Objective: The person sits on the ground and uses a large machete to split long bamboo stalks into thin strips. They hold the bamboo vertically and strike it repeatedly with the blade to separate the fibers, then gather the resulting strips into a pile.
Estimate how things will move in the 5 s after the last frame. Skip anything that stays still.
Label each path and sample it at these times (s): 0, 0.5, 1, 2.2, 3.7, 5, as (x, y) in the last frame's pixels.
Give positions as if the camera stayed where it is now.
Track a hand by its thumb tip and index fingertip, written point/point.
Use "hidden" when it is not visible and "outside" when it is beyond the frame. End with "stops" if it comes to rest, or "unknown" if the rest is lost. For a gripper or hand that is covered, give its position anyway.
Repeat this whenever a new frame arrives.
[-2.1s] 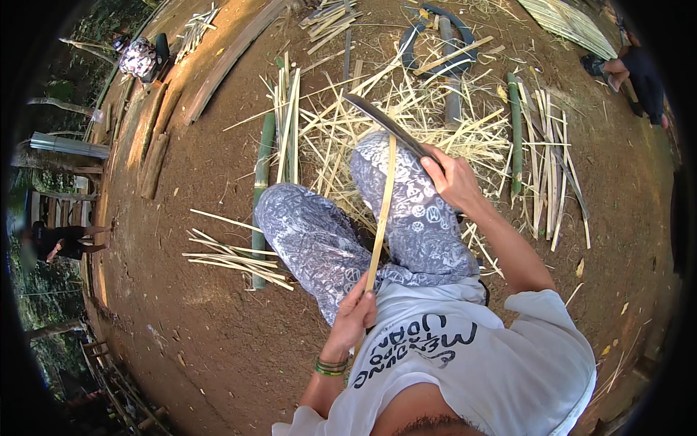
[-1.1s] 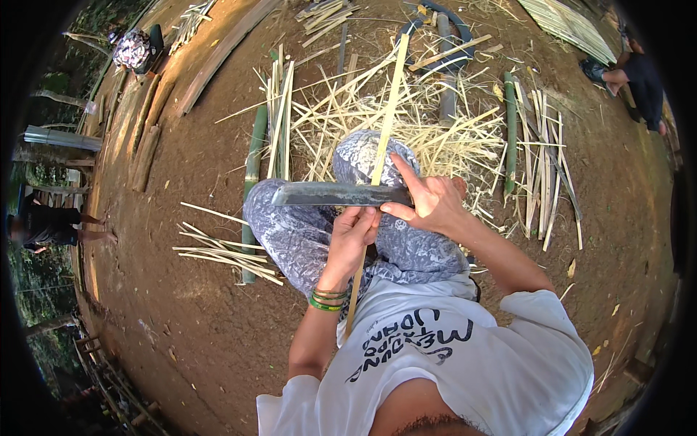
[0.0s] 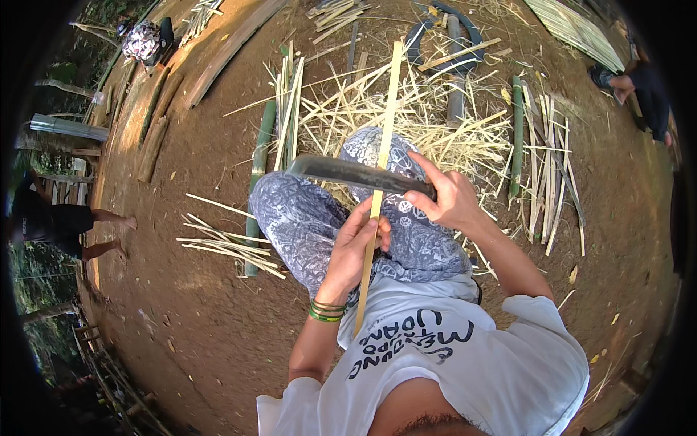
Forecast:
machete with wooden handle: (376, 179) (373, 194) (467, 91) (368, 206) (370, 209) (370, 192)
long thin bamboo strip: (376, 205) (375, 211) (367, 250) (371, 223) (367, 232) (360, 238)
left hand: (373, 220)/(376, 195) (376, 213)/(385, 199) (361, 267)/(360, 239) (372, 225)/(375, 200) (369, 225)/(378, 225) (366, 227)/(366, 201)
right hand: (409, 195)/(417, 152) (390, 212)/(405, 156) (464, 131)/(477, 124) (393, 210)/(408, 156) (390, 223)/(403, 161) (390, 206)/(404, 150)

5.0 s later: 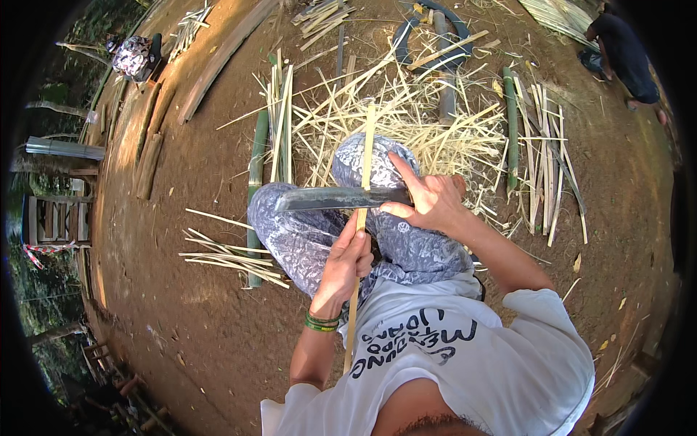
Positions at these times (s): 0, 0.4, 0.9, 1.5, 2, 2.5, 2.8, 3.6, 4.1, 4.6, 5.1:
machete with wooden handle: (365, 198) (373, 177) (366, 192) (373, 192) (377, 201) (497, 61) (372, 203) (368, 189) (411, 111) (369, 94) (425, 62)
long thin bamboo strip: (358, 245) (350, 279) (360, 255) (362, 260) (357, 285) (344, 304) (363, 264) (361, 283) (346, 318) (337, 282) (319, 249)
left hand: (363, 234)/(362, 208) (352, 281)/(351, 255) (362, 254)/(360, 226) (367, 250)/(365, 223) (360, 287)/(357, 260) (346, 310)/(343, 285) (368, 259)/(365, 232) (366, 280)/(365, 254) (351, 321)/(349, 299) (339, 284)/(338, 259) (320, 252)/(318, 256)
right hand: (385, 212)/(395, 154) (393, 194)/(404, 148) (398, 208)/(404, 159) (396, 205)/(403, 152) (395, 214)/(409, 159) (502, 115)/(480, 113) (402, 218)/(408, 168) (391, 204)/(403, 152) (432, 145)/(435, 141) (379, 164)/(380, 154) (393, 142)/(396, 128)

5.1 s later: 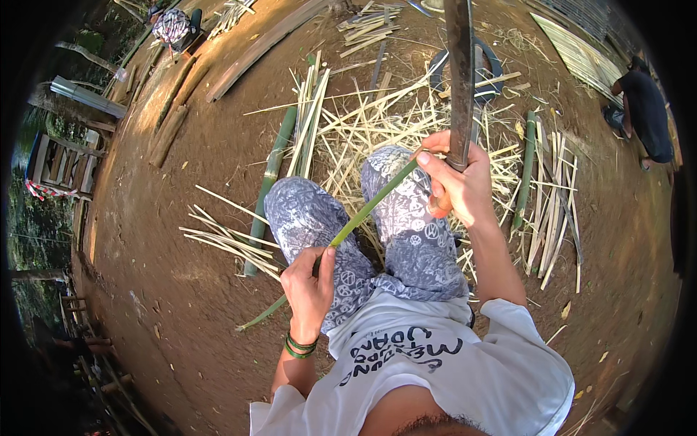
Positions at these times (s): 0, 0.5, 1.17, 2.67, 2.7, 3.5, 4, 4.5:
machete with wooden handle: (462, 93) (509, 107) (599, 124) (501, 188) (502, 180) (381, 207) (377, 216) (379, 205)
long thin bamboo strip: (330, 246) (352, 231) (438, 234) (331, 116) (330, 117) (398, 170) (392, 179) (394, 179)
left hand: (329, 251)/(325, 254) (346, 251)/(339, 238) (333, 305)/(326, 289) (359, 147)/(364, 126) (357, 150)/(362, 129) (392, 215)/(400, 202) (381, 234)/(392, 225) (384, 228)/(395, 216)
right hand: (419, 159)/(424, 148) (463, 144)/(469, 129) (571, 119)/(570, 108) (479, 216)/(470, 209) (483, 217)/(472, 207) (404, 222)/(413, 170) (404, 218)/(416, 173) (400, 223)/(411, 172)

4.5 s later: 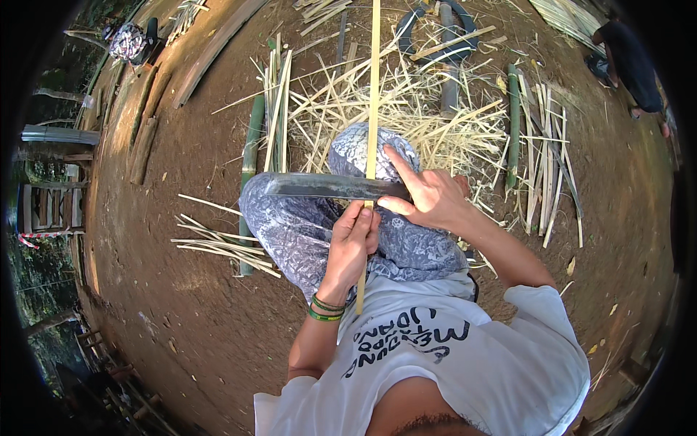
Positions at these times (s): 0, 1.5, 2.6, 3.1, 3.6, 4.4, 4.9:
machete with wooden handle: (359, 189) (355, 188) (353, 174) (358, 197) (361, 166) (357, 164) (352, 176)
long thin bamboo strip: (371, 158) (371, 173) (367, 180) (362, 177) (374, 197) (355, 183) (364, 185)
left hand: (369, 212)/(378, 197) (366, 211)/(367, 188) (364, 209)/(371, 191) (359, 214)/(367, 214) (362, 246)/(365, 220) (351, 214)/(355, 198) (358, 193)/(364, 167)
right hand: (385, 204)/(390, 146) (376, 201)/(387, 140) (382, 192)/(390, 136) (376, 209)/(389, 142) (393, 186)/(401, 139) (385, 180)/(392, 130) (380, 193)/(388, 138)

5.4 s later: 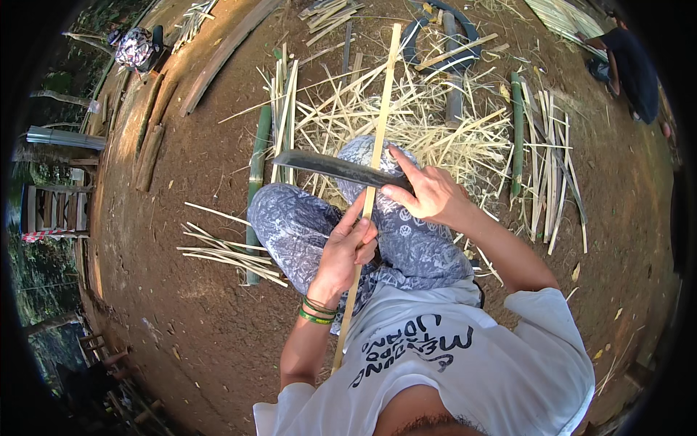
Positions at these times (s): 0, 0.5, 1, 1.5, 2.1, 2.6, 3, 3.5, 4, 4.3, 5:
machete with wooden handle: (364, 174) (365, 197) (367, 178) (370, 175) (367, 191) (370, 199) (375, 194) (377, 186) (369, 186) (369, 171) (451, 104)
long thin bamboo strip: (368, 207) (366, 210) (368, 230) (370, 224) (364, 227) (359, 248) (358, 277) (369, 234) (370, 228) (373, 233) (364, 261)
left hand: (366, 221)/(365, 193) (363, 238)/(360, 211) (360, 256)/(365, 237) (370, 229)/(371, 204) (365, 238)/(363, 211) (358, 270)/(354, 241) (354, 304)/(351, 276) (369, 244)/(371, 231) (373, 219)/(380, 215) (379, 219)/(388, 223) (365, 275)/(374, 272)
right hand: (387, 197)/(395, 145) (385, 205)/(398, 151) (396, 197)/(407, 152) (392, 198)/(404, 146) (386, 210)/(404, 151) (390, 215)/(402, 155) (400, 210)/(410, 151) (402, 202)/(404, 152) (392, 200)/(396, 145) (396, 189)/(403, 136) (464, 113)/(471, 97)

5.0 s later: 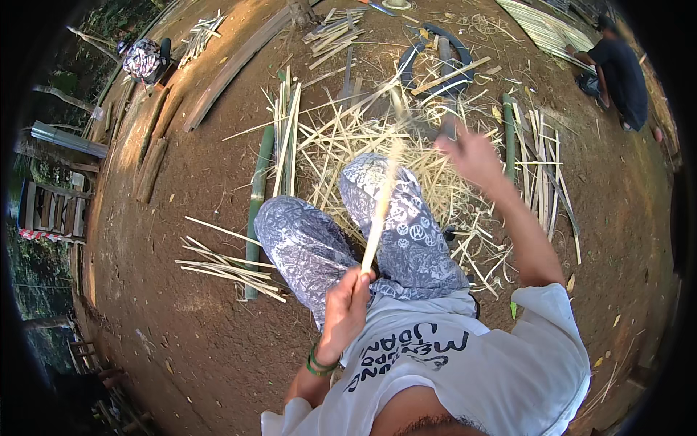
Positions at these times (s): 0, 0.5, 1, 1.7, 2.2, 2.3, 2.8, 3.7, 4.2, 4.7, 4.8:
machete with wooden handle: (446, 125) (392, 179) (370, 194) (393, 147) (382, 174) (359, 212) (355, 194) (348, 217) (351, 227) (367, 228) (367, 227)
long thin bamboo strip: (365, 269) (374, 227) (377, 228) (362, 257) (354, 238) (360, 230) (364, 242) (370, 251) (368, 254) (371, 262) (371, 261)
left hand: (366, 283)/(374, 280) (372, 236)/(381, 217) (382, 219)/(392, 214) (373, 264)/(372, 234) (340, 227)/(356, 203) (328, 219)/(362, 201) (343, 231)/(363, 210) (370, 245)/(376, 224) (371, 240)/(382, 236) (375, 248)/(386, 242) (370, 250)/(379, 233)
right hand: (458, 134)/(465, 119) (423, 204)/(430, 168) (395, 214)/(407, 169) (436, 151)/(444, 142) (417, 198)/(420, 180) (391, 228)/(398, 199) (384, 212)/(398, 184) (380, 235)/(391, 210) (379, 240)/(391, 204) (396, 241)/(405, 199) (402, 236)/(411, 192)

